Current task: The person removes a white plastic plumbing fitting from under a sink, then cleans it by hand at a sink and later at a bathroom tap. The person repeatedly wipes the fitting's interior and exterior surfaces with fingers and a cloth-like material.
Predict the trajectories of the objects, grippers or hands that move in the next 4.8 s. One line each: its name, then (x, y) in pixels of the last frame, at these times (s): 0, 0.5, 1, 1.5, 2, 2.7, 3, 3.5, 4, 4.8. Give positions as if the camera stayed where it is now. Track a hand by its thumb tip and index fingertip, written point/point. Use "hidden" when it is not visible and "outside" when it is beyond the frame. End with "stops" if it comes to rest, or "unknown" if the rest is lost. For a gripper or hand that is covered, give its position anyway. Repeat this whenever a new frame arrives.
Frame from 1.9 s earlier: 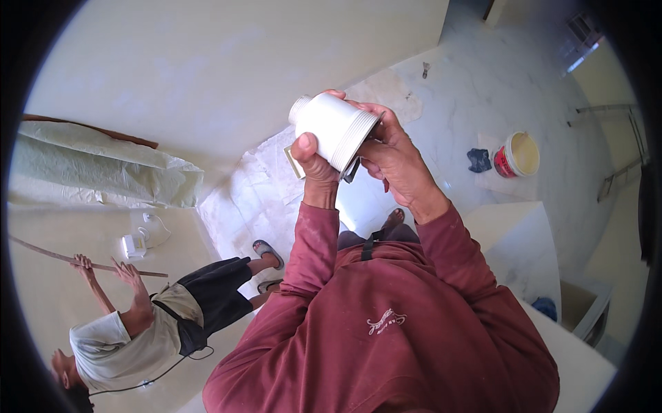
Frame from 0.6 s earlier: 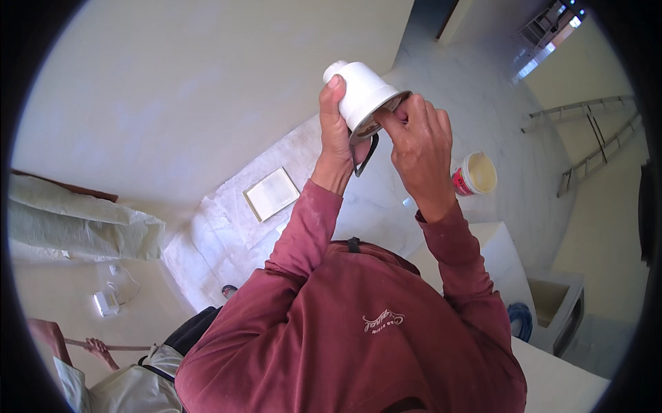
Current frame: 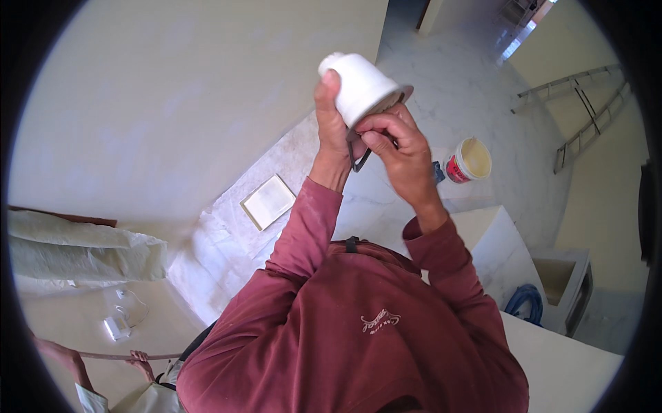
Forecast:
white sink drain fitting with metal rim: (362, 89) (359, 101) (362, 103) (376, 101) (372, 100) (392, 93) (400, 82) (387, 87) (387, 91) (373, 71)
black rubber gasket ring: (360, 153) (358, 166) (362, 163) (374, 155) (378, 151) (379, 144) (372, 136) (375, 140) (376, 143) (360, 127)
left hand: (318, 73)/(359, 66) (296, 73)/(359, 64) (314, 88)/(363, 74) (346, 81)/(370, 80) (333, 74)/(367, 68) (376, 64)/(386, 73) (381, 57)/(398, 63) (374, 57)/(384, 64) (372, 60)/(382, 70) (361, 51)/(378, 58)
right hand: (369, 134)/(364, 125) (384, 144)/(378, 139) (369, 144)/(370, 140) (385, 131)/(386, 132) (399, 108)/(409, 107) (410, 97)/(423, 95) (419, 93)/(420, 94) (397, 101)/(403, 112) (405, 97)/(408, 94) (394, 88)/(393, 103)

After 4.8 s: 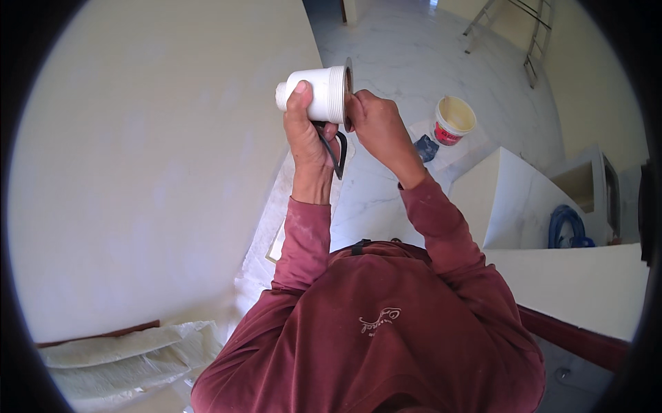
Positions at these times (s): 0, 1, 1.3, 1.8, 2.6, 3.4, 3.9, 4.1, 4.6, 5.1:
white sink drain fitting with metal rim: (319, 95) (345, 53) (362, 27) (369, 20) (378, 9) (368, 19) (367, 21) (370, 17) (373, 16) (379, 9)
black rubber gasket ring: (333, 153) (361, 91) (377, 67) (385, 55) (394, 40) (385, 50) (384, 51) (385, 50) (389, 48) (397, 41)
left hand: (297, 84)/(318, 80) (331, 45)/(355, 42) (348, 14)/(360, 24) (355, 7)/(366, 15) (353, 0)/outside (344, 7)/(358, 8) (345, 7)/(356, 11) (349, 1)/(360, 7) outside/(357, 3) outside/(368, 1)
right hand: (347, 99)/(354, 112) (372, 60)/(368, 74) (377, 35)/(384, 44) (385, 25)/(387, 23) (392, 22)/(396, 24) (374, 35)/(381, 38) (377, 29)/(388, 31) (385, 19)/(394, 22) (448, 37)/(442, 41) (417, 23)/(418, 21)

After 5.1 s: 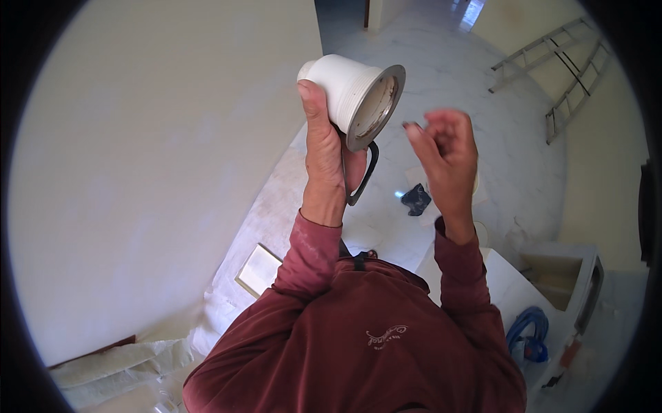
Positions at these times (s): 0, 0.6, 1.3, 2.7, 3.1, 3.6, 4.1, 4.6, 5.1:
white sink drain fitting with metal rim: (352, 98) (349, 49) (379, 54) (412, 1) outside outside outside outside outside
black rubber gasket ring: (360, 173) (345, 110) (366, 103) (408, 30) (420, 0) outside outside outside outside
folded brown sandpaper piece: (408, 125) hidden hidden hidden hidden hidden outside outside outside
left hand: (282, 87)/(342, 71) (328, 28)/(346, 32) (375, 31)/(380, 45) outside outside outside outside outside outside
right hand: (414, 126)/(420, 118) (375, 59)/(386, 67) (404, 56)/(414, 54) (429, 2)/(437, 2) outside outside outside outside outside

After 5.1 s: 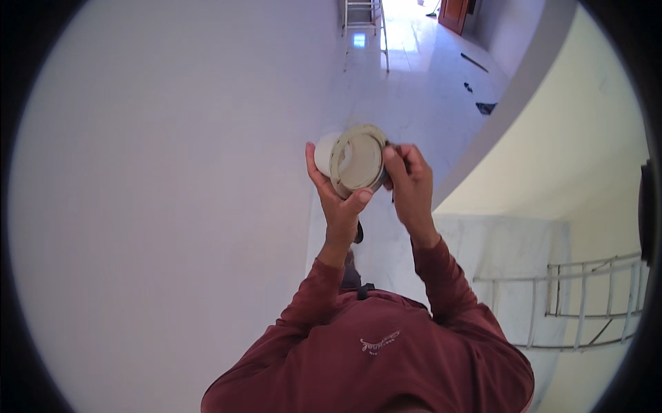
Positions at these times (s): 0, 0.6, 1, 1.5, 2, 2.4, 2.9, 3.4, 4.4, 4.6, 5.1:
white sink drain fitting with metal rim: (353, 160) (407, 42) (406, 15) outside outside outside outside outside outside stops
black rubber gasket ring: (358, 232) (397, 76) (402, 33) (398, 7) outside outside outside outside outside outside outside
folded brown sandpaper piece: (391, 170) (415, 50) (419, 17) (418, 11) (426, 0) outside outside outside hidden hidden hidden
left hand: (361, 177)/(312, 141) (407, 42)/(389, 27) (402, 13)/(395, 5) outside outside outside outside outside outside outside outside
right hand: (390, 148)/(383, 155) (426, 55)/(423, 59) (420, 17)/(418, 21) (414, 0)/(414, 4) outside outside outside outside outside outside outside

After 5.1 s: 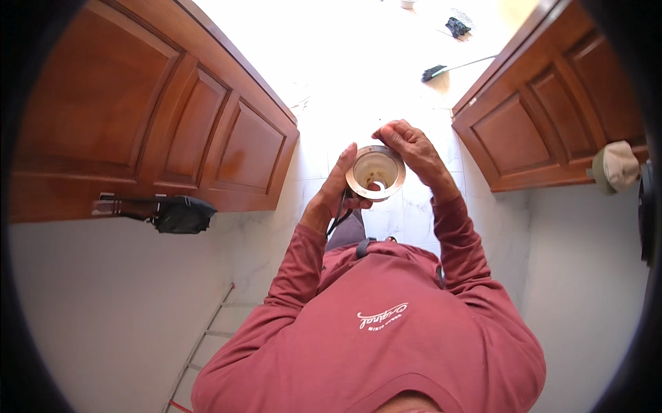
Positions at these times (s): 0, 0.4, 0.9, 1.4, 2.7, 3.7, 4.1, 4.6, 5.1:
white sink drain fitting with metal rim: (374, 173) (345, 51) (333, 9) outside outside outside outside outside outside
black rubber gasket ring: (339, 215) (309, 105) (312, 31) (306, 2) outside outside outside outside outside
left hand: (350, 142)/(378, 161) (324, 47)/(335, 56) outside/(329, 11) outside outside outside outside outside outside
right hand: (383, 126)/(375, 132) (360, 38)/(359, 46) outside/(346, 6) outside outside outside outside outside outside

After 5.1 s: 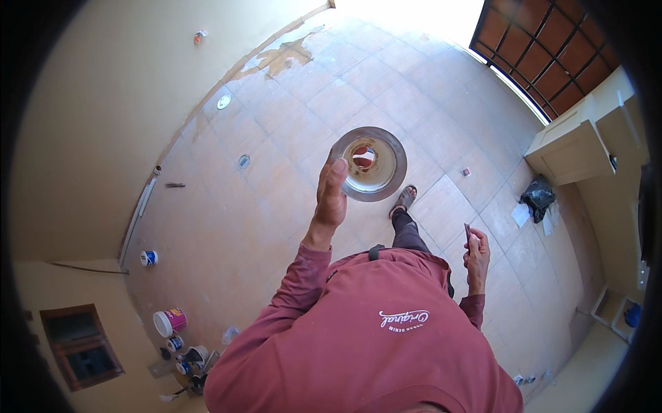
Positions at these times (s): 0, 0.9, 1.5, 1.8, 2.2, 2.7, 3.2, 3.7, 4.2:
white sink drain fitting with metal rim: (367, 163) (320, 18) outside outside outside outside outside outside outside
black rubber gasket ring: (354, 198) (335, 22) outside outside outside outside hidden hidden hidden
folded brown sandpaper piece: (468, 235) (393, 3) outside outside outside outside outside outside outside
left hand: (334, 159)/(356, 144) (305, 16)/(315, 20) outside outside outside outside outside outside outside
right hand: (473, 236)/(474, 230) (395, 3)/(397, 5) outside outside outside outside outside outside outside

